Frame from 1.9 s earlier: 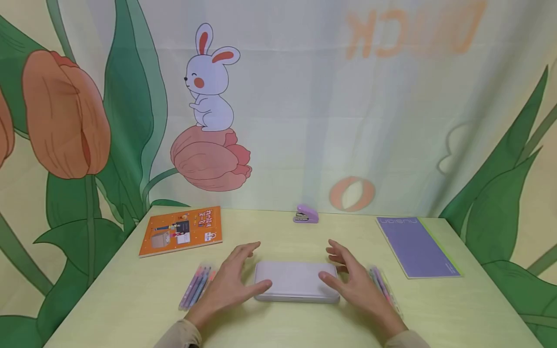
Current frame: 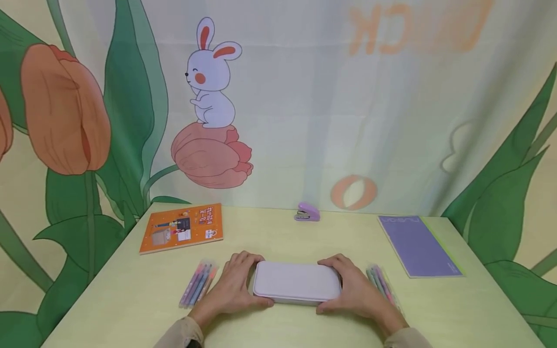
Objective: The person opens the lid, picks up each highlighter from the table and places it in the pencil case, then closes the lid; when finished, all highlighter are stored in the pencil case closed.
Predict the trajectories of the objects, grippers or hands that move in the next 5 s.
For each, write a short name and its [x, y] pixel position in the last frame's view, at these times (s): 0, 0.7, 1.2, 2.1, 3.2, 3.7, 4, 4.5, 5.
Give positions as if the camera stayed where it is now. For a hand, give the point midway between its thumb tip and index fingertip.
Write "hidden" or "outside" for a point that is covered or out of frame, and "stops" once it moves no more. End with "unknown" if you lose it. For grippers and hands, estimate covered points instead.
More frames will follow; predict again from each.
pale lilac pencil case: [297, 282] [300, 279] [298, 270] stops
yellow highlighter: [389, 287] [389, 287] [389, 287] [389, 287] [389, 287] [406, 279] [395, 272] [349, 257] [310, 262]
right hand: [313, 276] [322, 252] [328, 247] [328, 263] [385, 272] [389, 268] [378, 258] [337, 248] [303, 253]

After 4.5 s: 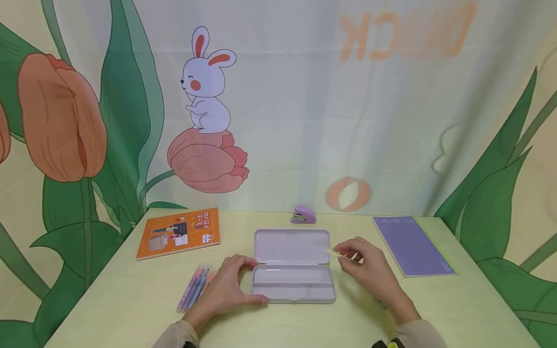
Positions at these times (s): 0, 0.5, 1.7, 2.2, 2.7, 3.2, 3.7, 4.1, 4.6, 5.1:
yellow highlighter: [343, 257] [306, 263] [300, 271] stops
coral-pink highlighter: [386, 286] [386, 286] [386, 286] [386, 286] [386, 286] [387, 288] [387, 277] [376, 267] [342, 259] [307, 260]
right hand: [333, 249] [300, 255] [327, 240] [359, 240] [369, 256] [371, 265] [372, 264] [362, 257] [332, 250] [298, 252]

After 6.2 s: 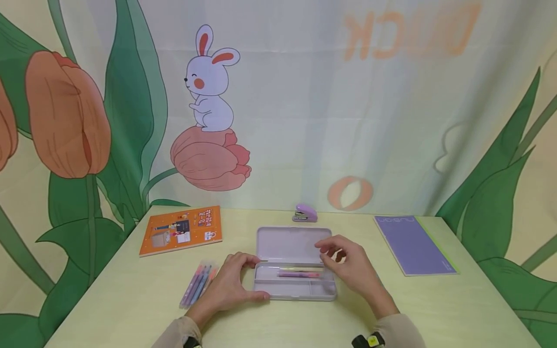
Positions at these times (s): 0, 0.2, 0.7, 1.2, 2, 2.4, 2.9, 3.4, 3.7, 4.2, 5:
gray highlighter: [382, 287] [382, 287] [382, 287] [382, 287] [383, 281] [381, 275] [365, 261] [325, 256] [309, 257] [298, 277] [298, 277]
right hand: [315, 245] [325, 243] [350, 245] [367, 255] [371, 269] [373, 266] [354, 251] [316, 248] [302, 249] [295, 255] [321, 241]

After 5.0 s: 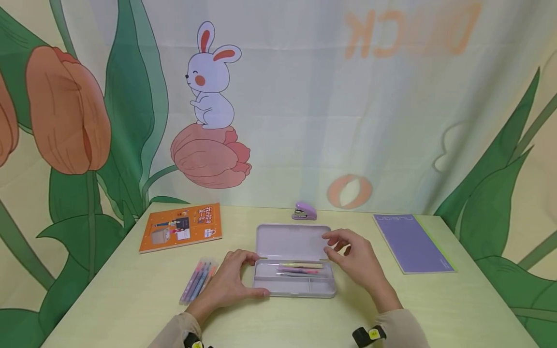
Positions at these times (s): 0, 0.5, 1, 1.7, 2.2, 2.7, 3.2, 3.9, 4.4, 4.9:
green highlighter: [374, 286] [374, 286] [374, 286] [373, 284] [370, 279] [367, 269] [338, 256] [301, 261] [299, 271] [299, 271]
right hand: [321, 238] [350, 235] [360, 248] [360, 269] [362, 272] [358, 260] [332, 249] [297, 252] [309, 248] [325, 257]

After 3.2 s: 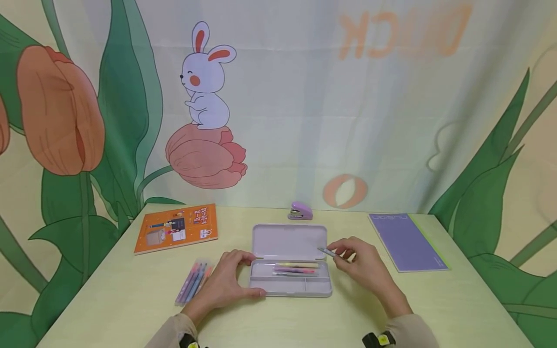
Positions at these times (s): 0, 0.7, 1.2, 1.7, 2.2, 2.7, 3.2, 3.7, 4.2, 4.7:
green highlighter: [333, 255] [297, 260] [295, 271] stops
left hand: [263, 267] [262, 267] [262, 267] [262, 267] [263, 267] [262, 266] [229, 242] [199, 253] [198, 265] [193, 266]
right hand: [328, 248] [293, 252] [305, 248] [321, 256] [320, 268] stops

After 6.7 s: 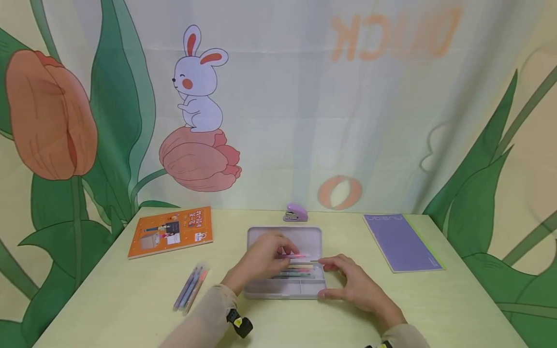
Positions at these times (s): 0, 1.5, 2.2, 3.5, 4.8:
purple highlighter: [185, 288] [185, 288] [185, 288] [183, 270] [278, 272]
left hand: [292, 251] [228, 240] [203, 263] [193, 263] [279, 263]

